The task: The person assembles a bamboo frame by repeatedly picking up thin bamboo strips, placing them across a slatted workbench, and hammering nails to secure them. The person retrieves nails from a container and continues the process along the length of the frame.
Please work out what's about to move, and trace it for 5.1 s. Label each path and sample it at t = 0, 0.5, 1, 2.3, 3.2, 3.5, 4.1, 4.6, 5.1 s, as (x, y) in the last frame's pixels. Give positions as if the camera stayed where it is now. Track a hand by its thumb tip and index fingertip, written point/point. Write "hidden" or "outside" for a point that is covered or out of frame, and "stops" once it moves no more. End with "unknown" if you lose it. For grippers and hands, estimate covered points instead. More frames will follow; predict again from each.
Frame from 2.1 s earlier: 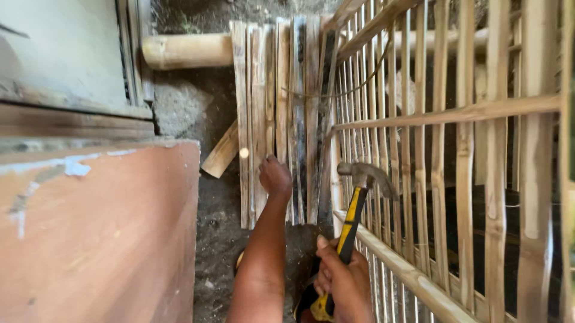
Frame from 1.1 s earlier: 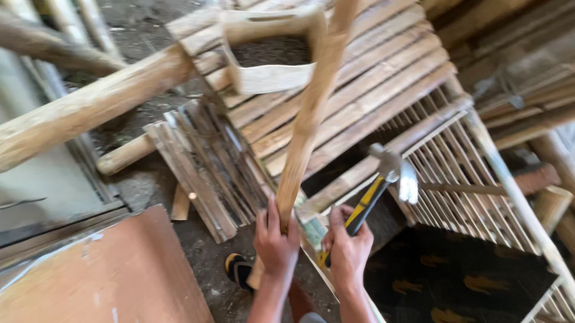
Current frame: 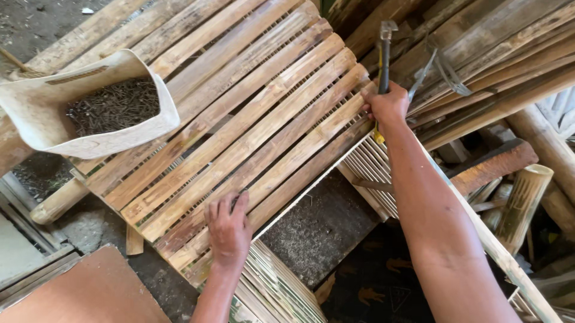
claw hammer with yellow and black handle: (384, 83) (384, 81) (384, 84) (384, 140) (399, 131) (370, 131) (237, 161) (266, 205) (271, 267)
white plastic container of nails: (94, 106) (94, 106) (94, 106) (94, 106) (94, 106) (94, 106) (113, 102) (154, 174) (151, 173)
left hand: (246, 210)/(246, 193) (214, 164)/(210, 151) (136, 94)/(137, 95) (364, 93)/(365, 92) (351, 89)/(360, 74) (253, 106)/(262, 92) (164, 111)/(163, 110) (194, 201)/(191, 208) (181, 155)/(185, 162)
right hand: (363, 92)/(371, 89) (365, 88)/(371, 89) (364, 88)/(373, 90) (389, 152)/(389, 156) (391, 140)/(389, 151) (366, 145)/(361, 161) (211, 186)/(221, 204) (240, 242)/(246, 257) (246, 310)/(252, 320)

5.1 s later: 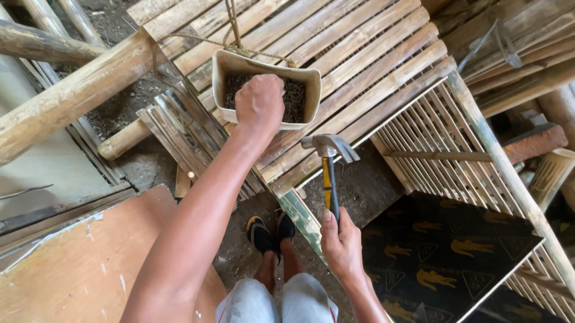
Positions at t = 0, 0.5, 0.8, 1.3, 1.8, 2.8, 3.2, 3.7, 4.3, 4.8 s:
claw hammer with yellow and black handle: (331, 197) (306, 215) (317, 221) (311, 217) (320, 222) (310, 173) stops
bundle of bamboo strips: (193, 144) (193, 144) (193, 144) (193, 144) (193, 144) (193, 144) (197, 154) (210, 151) (221, 193) (253, 251)
left hand: (276, 86)/(276, 94) (268, 170)/(270, 166) (269, 170)/(270, 168) (273, 181)/(263, 171) (269, 182)/(247, 159) (214, 186)/(211, 178) (196, 159)/(175, 165) (210, 155)/(210, 150) (208, 187)/(220, 181) (249, 247)/(258, 238)
right hand: (325, 213)/(326, 226) (304, 225)/(311, 232) (310, 234)/(313, 237) (310, 239)/(314, 242) (303, 228)/(309, 228) (226, 181)/(230, 176) (216, 143)/(237, 135) (218, 151)/(239, 131) (223, 180)/(239, 176) (263, 239)/(275, 237)

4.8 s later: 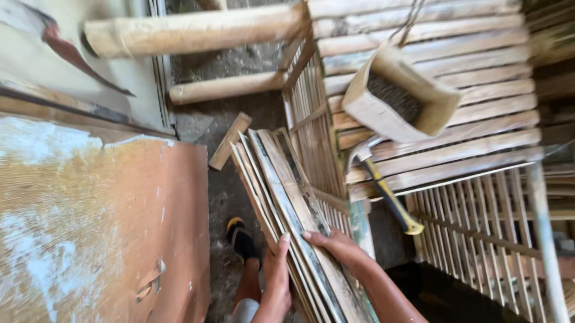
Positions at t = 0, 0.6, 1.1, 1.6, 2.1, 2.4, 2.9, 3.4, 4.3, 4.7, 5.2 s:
claw hammer with yellow and black handle: (384, 188) (384, 188) (384, 188) (384, 188) (368, 188) (420, 195) (450, 174) (459, 163) (493, 257) (517, 211) (515, 176)
bundle of bamboo strips: (301, 238) (507, 125) (457, 63) (448, 76) stops
thin bamboo strip: hidden hidden hidden hidden hidden hidden hidden hidden (402, 151) (410, 197) (407, 181)
left hand: (284, 235)/(287, 232) (532, 129)/(485, 117) (464, 48)/(421, 46) (470, 69)/(460, 56) (365, 116)/(360, 113) (371, 122)/(363, 119) (399, 125)/(391, 132) (444, 143)/(438, 142) (453, 160)/(448, 160) (363, 202)/(363, 201) (359, 217)/(357, 200)
right hand: (307, 232)/(307, 237) (532, 138)/(505, 131) (487, 42)/(467, 51) (487, 76)/(511, 75) (356, 190)/(365, 173) (417, 203)/(413, 192) (444, 160)/(440, 167) (452, 156)/(463, 154) (492, 239)/(502, 234) (522, 191)/(533, 189) (507, 164)/(520, 164)

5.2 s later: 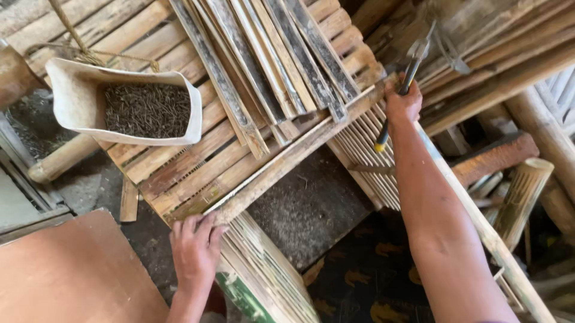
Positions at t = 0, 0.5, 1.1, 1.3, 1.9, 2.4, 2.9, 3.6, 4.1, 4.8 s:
claw hammer with yellow and black handle: (401, 94) (399, 97) (399, 100) (399, 103) (390, 106) (431, 132) (401, 130) (406, 122) (333, 165) (255, 276)
white plastic container of nails: (128, 105) (128, 105) (137, 100) (143, 107) stops
thin bamboo strip: (292, 154) (292, 156) (295, 155) (288, 162) (277, 169) (282, 169) (278, 171) (284, 161) stops
left hand: (229, 230)/(217, 213) (220, 229)/(203, 221) (173, 104)/(178, 106) (168, 108)/(169, 110) (382, 81)/(387, 73) (378, 91)/(378, 87) (373, 92)/(377, 87) (367, 91)/(380, 63) (158, 117)/(146, 112) (198, 224)/(195, 221)
right hand: (387, 85)/(401, 78) (385, 89)/(395, 84) (383, 83)/(393, 77) (381, 84)/(394, 83) (378, 88)/(387, 84) (412, 120)/(419, 115) (396, 149)/(397, 155) (394, 144)/(387, 155) (329, 194)/(318, 202) (258, 295)/(265, 297)

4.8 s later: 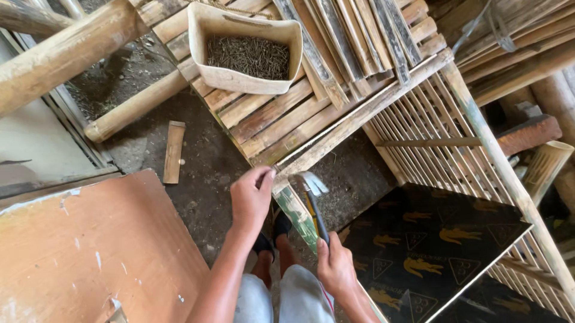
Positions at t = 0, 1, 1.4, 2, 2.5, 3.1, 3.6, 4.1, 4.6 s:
claw hammer with yellow and black handle: (319, 223) (318, 214) (324, 210) (314, 202) (337, 200) (360, 145) (378, 165) (455, 121) (389, 149)
thin bamboo strip: hidden hidden hidden hidden hidden (280, 4) (345, 19) (364, 142) (380, 130)
left hand: (272, 173)/(268, 171) (276, 183)/(254, 151) (271, 177)/(259, 150) (274, 176)/(258, 148) (270, 162)/(267, 143) (341, 118)/(339, 119) (361, 102)/(363, 100) (337, 157)/(339, 152) (337, 151)/(337, 148)
right hand: (320, 240)/(324, 244) (319, 232)/(325, 238) (327, 227)/(334, 232) (316, 218)/(324, 217) (324, 211)/(329, 207) (349, 129)/(352, 122) (366, 154)/(366, 143) (457, 101)/(467, 97) (377, 141)/(378, 131)

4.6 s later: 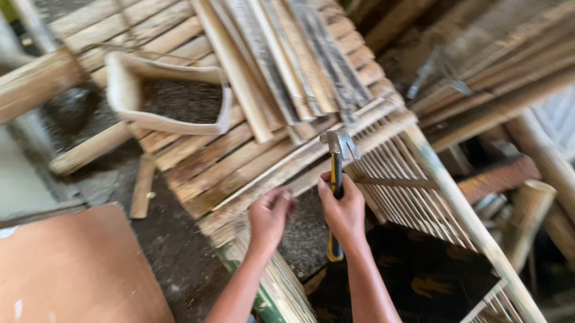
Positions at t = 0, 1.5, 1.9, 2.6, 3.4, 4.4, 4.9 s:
claw hammer with yellow and black handle: (336, 193) (338, 196) (396, 164) (411, 117) (429, 129) (456, 163) (419, 147)
left hand: (286, 193)/(290, 190) (234, 140)/(230, 136) (335, 158)/(330, 150) (347, 157)/(350, 152) (393, 113)/(393, 110) (383, 122)/(391, 108) (392, 109)/(398, 101)
right hand: (322, 185)/(326, 174) (327, 200)/(326, 197) (379, 158)/(381, 161) (393, 117)/(399, 110) (420, 132)/(432, 116) (434, 169)/(422, 172) (409, 161)/(407, 174)

